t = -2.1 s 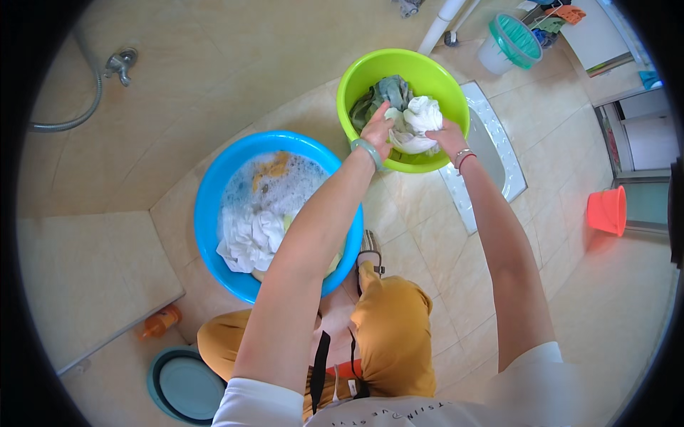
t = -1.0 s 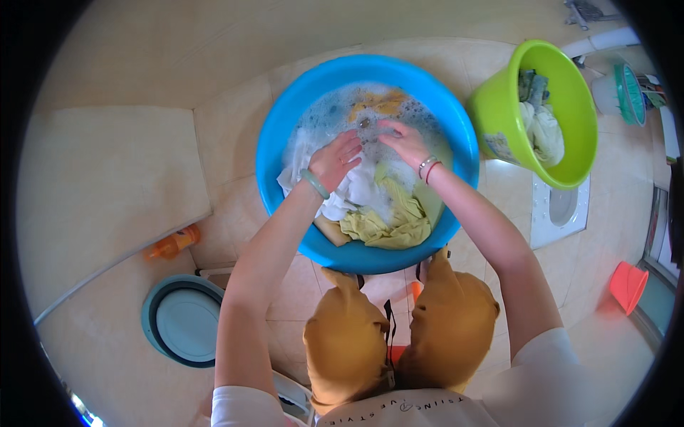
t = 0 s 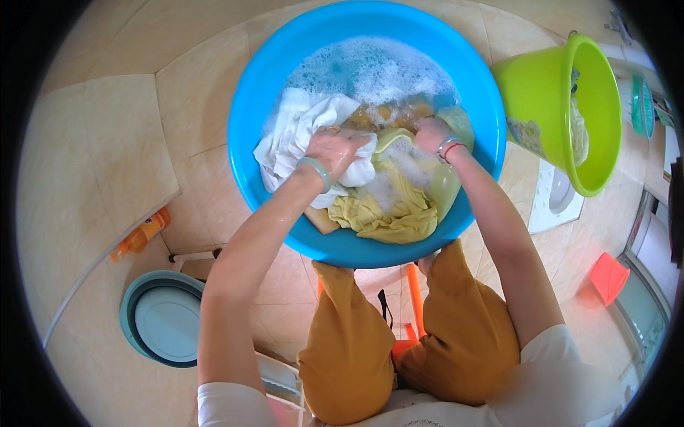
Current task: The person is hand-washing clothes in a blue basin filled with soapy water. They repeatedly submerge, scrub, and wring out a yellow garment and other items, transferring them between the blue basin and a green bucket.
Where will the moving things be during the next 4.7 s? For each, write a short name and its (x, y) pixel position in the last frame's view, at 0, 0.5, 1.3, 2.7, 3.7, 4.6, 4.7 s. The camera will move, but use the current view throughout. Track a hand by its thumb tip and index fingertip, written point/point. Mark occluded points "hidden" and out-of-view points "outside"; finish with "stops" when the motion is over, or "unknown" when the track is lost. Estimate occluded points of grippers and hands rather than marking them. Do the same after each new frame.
pale yellow garment: (400, 197) (402, 186) (458, 221) (393, 173) (430, 138) (398, 155) (395, 157)
mustard yellow garment: (393, 113) (434, 103) stops
left hand: (356, 160)/(366, 140) (339, 192)/(357, 180) (371, 195)/(370, 176) (344, 150)/(340, 136) (383, 73)/(377, 51) (310, 144)/(311, 129) (312, 156)/(313, 139)
right hand: (418, 132)/(420, 134) (406, 174)/(412, 152) (557, 255)/(532, 201) (361, 200)/(365, 193) (496, 136)/(469, 107) (501, 184)/(489, 161) (492, 186)/(481, 166)

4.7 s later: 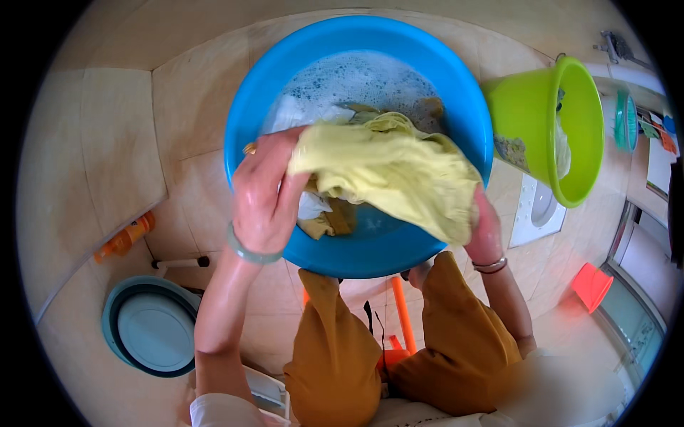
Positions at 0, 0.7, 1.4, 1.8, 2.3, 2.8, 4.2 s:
pale yellow garment: (387, 171) (370, 181) (384, 194) (446, 205) (376, 165) (359, 149) (386, 166)
left hand: (313, 167)/(314, 150) (363, 199)/(378, 160) (366, 193)/(356, 172) (366, 240)/(365, 200) (267, 134)/(276, 121) (325, 103)/(301, 71) (309, 111)/(328, 101)
right hand: (477, 199)/(466, 180) (363, 277)/(366, 252) (403, 175)/(406, 183) (546, 235)/(536, 203) (489, 137)/(482, 143) (346, 103)/(361, 70) (317, 110)/(327, 120)

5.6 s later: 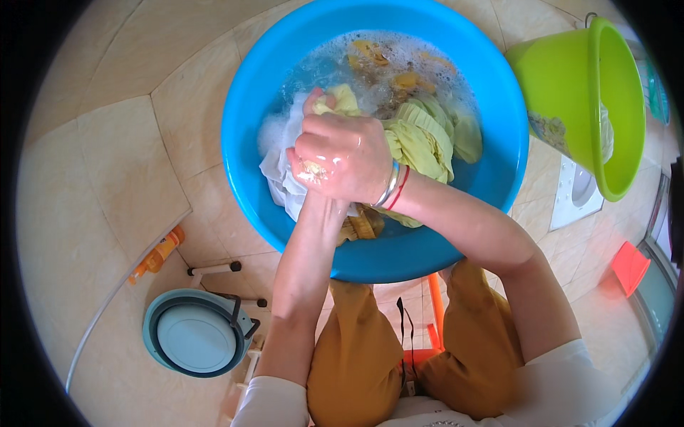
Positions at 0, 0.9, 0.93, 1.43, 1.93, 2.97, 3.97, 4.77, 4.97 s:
pale yellow garment: (411, 144) (390, 164) (390, 166) (406, 142) (383, 149) (410, 148) (416, 162) (422, 161) (409, 176)
left hand: (317, 112)/(339, 106) (301, 89)/(320, 82) (301, 88)/(323, 82) (299, 100)/(338, 92) (296, 97)/(318, 88) (333, 100)/(306, 111) (330, 120)/(343, 114) (327, 116)/(343, 111) (338, 113)/(355, 109)
right hand: (297, 157)/(317, 160) (331, 101)/(331, 96) (322, 113)/(319, 106) (292, 183)/(308, 181) (353, 65)/(364, 65) (295, 163)/(316, 157) (334, 123)/(344, 120) (322, 120)/(334, 120) (346, 84)/(356, 85)

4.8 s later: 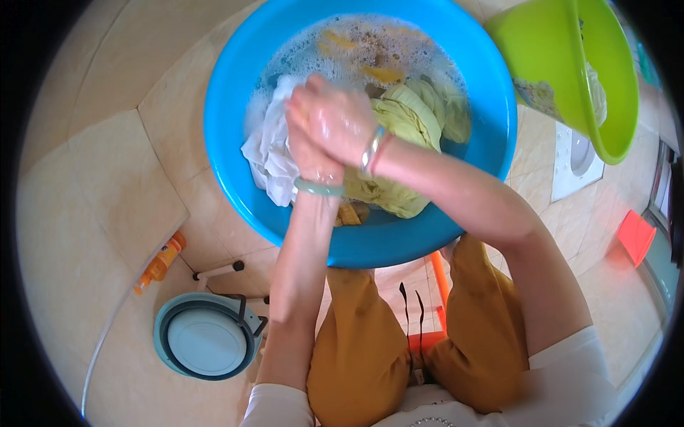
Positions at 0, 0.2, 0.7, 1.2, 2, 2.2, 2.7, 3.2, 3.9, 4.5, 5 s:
pale yellow garment: (404, 139) (392, 156) (394, 156) (393, 154) (359, 118) (359, 119) (344, 138) (367, 113) (373, 110) (384, 124) (378, 117)
left hand: (301, 106)/(316, 99) (312, 101)/(329, 96) (320, 106)/(337, 100) (320, 108)/(336, 102) (302, 106)/(276, 91) (355, 156)/(343, 136) (277, 135)/(257, 115) (287, 83)/(329, 73) (299, 111)/(315, 101) (301, 107)/(319, 104) (302, 115)/(315, 102)
right hand: (295, 110)/(308, 109) (315, 71)/(327, 72) (322, 73)/(333, 74) (320, 77)/(333, 77) (389, 46)/(394, 30) (385, 111)/(386, 73) (396, 125)/(387, 104) (319, 190)/(302, 172) (296, 148)/(308, 139) (304, 123)/(322, 125) (300, 139)/(320, 139)

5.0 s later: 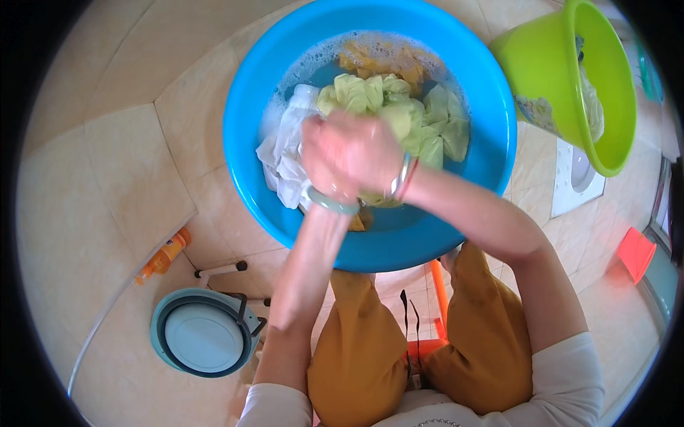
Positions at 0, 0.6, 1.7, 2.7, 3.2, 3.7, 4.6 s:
pale yellow garment: (393, 126) (394, 146) (393, 143) (369, 112) (371, 97) (334, 109) (395, 114)
left hand: (323, 119)/(337, 108) (338, 122)/(350, 110) (338, 119)/(356, 119) (321, 137)/(298, 115) (348, 141)/(342, 115) (172, 137)/(195, 95) (325, 99)/(342, 89)
right hand: (320, 140)/(338, 142) (341, 109)/(353, 112) (367, 89)/(378, 101) (417, 93)/(419, 103) (419, 68)/(432, 44) (386, 97)/(389, 63) (321, 128)/(337, 125)

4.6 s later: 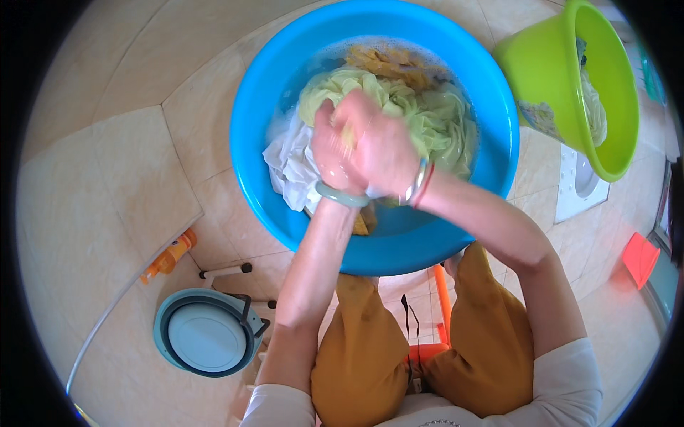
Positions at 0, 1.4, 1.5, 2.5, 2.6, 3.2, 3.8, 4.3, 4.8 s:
pale yellow garment: (393, 120) (394, 121) (389, 130) (383, 126) (378, 135) (380, 94) (294, 130) (360, 118) (387, 133)
left hand: (325, 106)/(342, 96) (336, 131)/(342, 115) (341, 130)/(350, 115) (318, 140)/(329, 126) (352, 152)/(355, 135) (354, 132)/(344, 124) (93, 215)/(100, 158) (287, 140)/(284, 116) (322, 95)/(347, 94)
right hand: (321, 134)/(337, 131) (335, 126)/(348, 127) (347, 104)/(358, 106) (314, 188)/(323, 182) (368, 106)/(377, 111) (394, 127)/(406, 124) (394, 118)/(392, 92) (396, 105)/(407, 81) (324, 221)/(325, 211)

